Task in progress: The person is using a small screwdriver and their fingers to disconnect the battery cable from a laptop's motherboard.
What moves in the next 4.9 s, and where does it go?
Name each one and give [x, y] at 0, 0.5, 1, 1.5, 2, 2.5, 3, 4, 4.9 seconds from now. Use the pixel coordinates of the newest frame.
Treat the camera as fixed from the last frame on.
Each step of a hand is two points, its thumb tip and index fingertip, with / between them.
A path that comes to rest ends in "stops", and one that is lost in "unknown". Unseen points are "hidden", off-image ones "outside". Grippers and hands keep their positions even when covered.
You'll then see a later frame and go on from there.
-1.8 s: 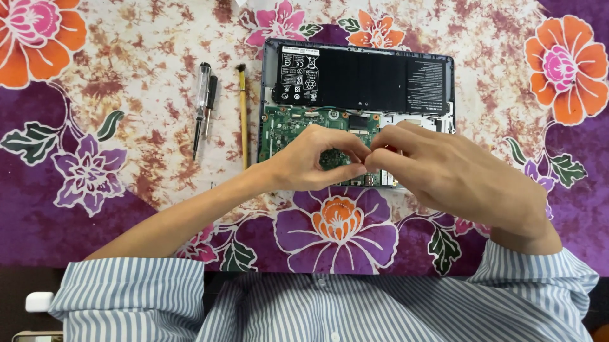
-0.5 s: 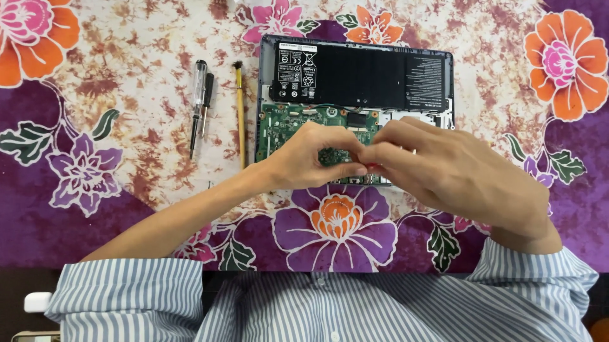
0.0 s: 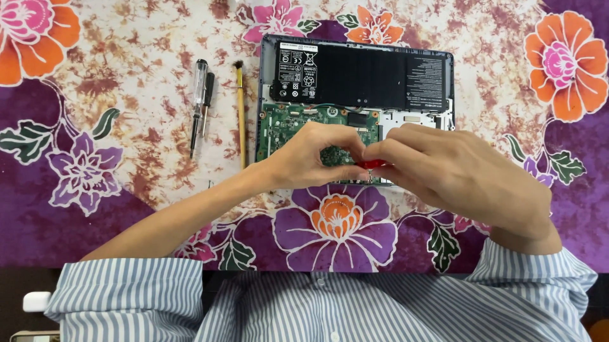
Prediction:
red-handled screwdriver: [371, 163] [368, 164] [364, 164] [372, 168] [372, 169] [392, 144] [407, 128] [388, 134] [337, 152]
left hand: [368, 180]/[366, 165] [369, 176]/[370, 166] [368, 174]/[373, 166] [367, 182]/[368, 168] [367, 182]/[371, 169] [356, 136]/[364, 130] [360, 146]/[366, 138] [360, 139]/[362, 132] [327, 170]/[333, 160]
right hand: [380, 173]/[375, 157] [407, 168]/[375, 167] [384, 173]/[372, 160] [376, 187]/[369, 162] [379, 183]/[367, 163] [414, 149]/[410, 134] [427, 127]/[432, 118] [397, 137]/[405, 125] [337, 163]/[338, 150]

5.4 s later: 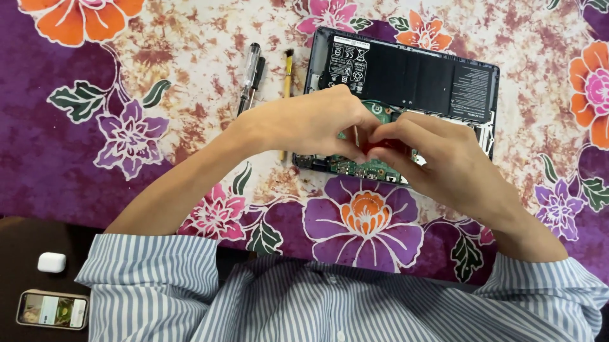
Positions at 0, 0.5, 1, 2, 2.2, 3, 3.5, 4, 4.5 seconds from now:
red-handled screwdriver: [373, 146] [359, 155] [357, 136] [358, 136] [357, 141] [358, 141] [360, 138] [359, 143] [364, 146]
left hand: [364, 163]/[366, 158] [351, 167]/[360, 159] [366, 158]/[361, 138] [364, 160]/[357, 135] [360, 150]/[364, 136] [364, 165]/[360, 132] [361, 147]/[366, 134] [359, 147]/[364, 140] [360, 155]/[359, 141]
right hand: [373, 156]/[377, 142] [369, 173]/[360, 153] [364, 139]/[366, 126] [367, 140]/[364, 120] [373, 142]/[361, 135] [365, 148]/[360, 128] [371, 143]/[365, 133] [373, 147]/[360, 140] [368, 155]/[360, 138]

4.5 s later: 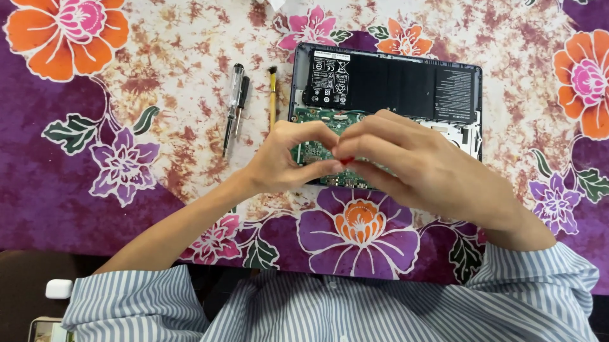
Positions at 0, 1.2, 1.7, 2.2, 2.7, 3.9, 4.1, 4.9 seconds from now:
right hand: [347, 171]/[338, 156] [356, 163]/[337, 157] [358, 166]/[337, 161] [348, 168]/[337, 154] [343, 171]/[333, 151] [355, 166]/[334, 162] [343, 172]/[333, 153] [339, 174]/[327, 156]

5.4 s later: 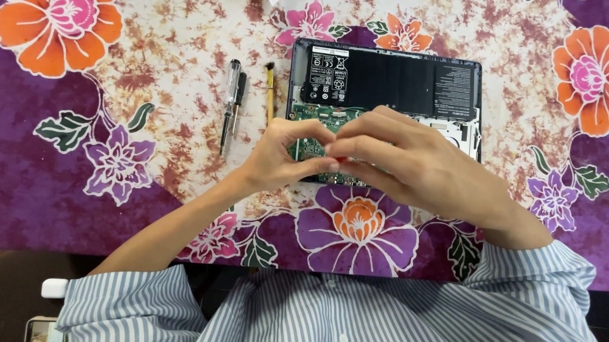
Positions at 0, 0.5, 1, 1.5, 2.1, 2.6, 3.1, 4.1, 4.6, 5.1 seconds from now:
right hand: [342, 172]/[330, 153] [340, 172]/[325, 148] [339, 171]/[332, 146] [339, 171]/[334, 149] [338, 174]/[331, 155] [344, 169]/[333, 158] [346, 166]/[329, 156] [327, 177]/[331, 152] [331, 177]/[322, 155] [332, 175]/[329, 151]

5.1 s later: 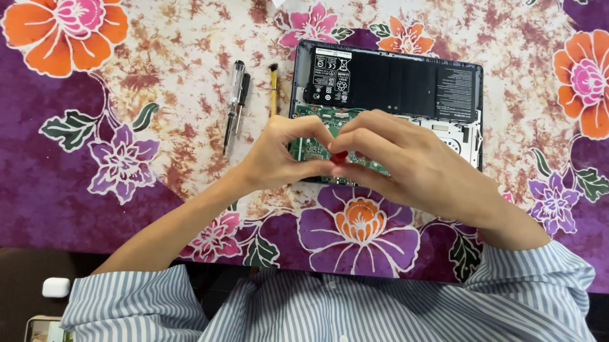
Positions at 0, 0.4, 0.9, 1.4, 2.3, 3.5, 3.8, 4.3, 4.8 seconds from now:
red-handled screwdriver: [339, 157] [342, 162] [340, 156] [338, 156] hidden [339, 156] [357, 131] [357, 102] [363, 95]
left hand: [339, 173]/[334, 154] [338, 169]/[336, 154] [337, 164]/[326, 149] [336, 163]/[331, 142] [342, 175]/[345, 156] [341, 170]/[348, 145] [330, 129]/[343, 126] [317, 113]/[317, 99] [311, 100]/[310, 82]
right hand: [336, 174]/[334, 150] [338, 175]/[333, 158] [337, 172]/[328, 148] [335, 170]/[328, 153] [345, 173]/[335, 163] [350, 159]/[341, 146] [371, 125]/[367, 120] [373, 107]/[390, 92] [386, 97]/[408, 83]

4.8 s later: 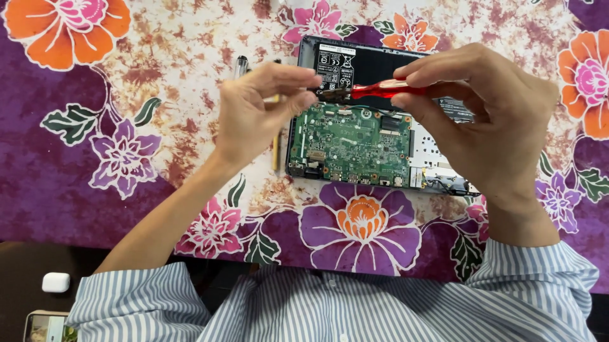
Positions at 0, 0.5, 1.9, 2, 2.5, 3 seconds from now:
red-handled screwdriver: [367, 91] [377, 82] [391, 105] [367, 99] [270, 96] [257, 101]
left hand: [314, 96]/[313, 78] [307, 87]/[306, 77] [374, 125]/[377, 106] [361, 122]/[361, 103] [278, 108]/[267, 98] [260, 109]/[254, 99]
right hand: [391, 92]/[414, 78] [405, 81]/[437, 67] [402, 105]/[432, 74] [409, 98]/[445, 50] [427, 82]/[445, 45] [411, 81]/[424, 59]

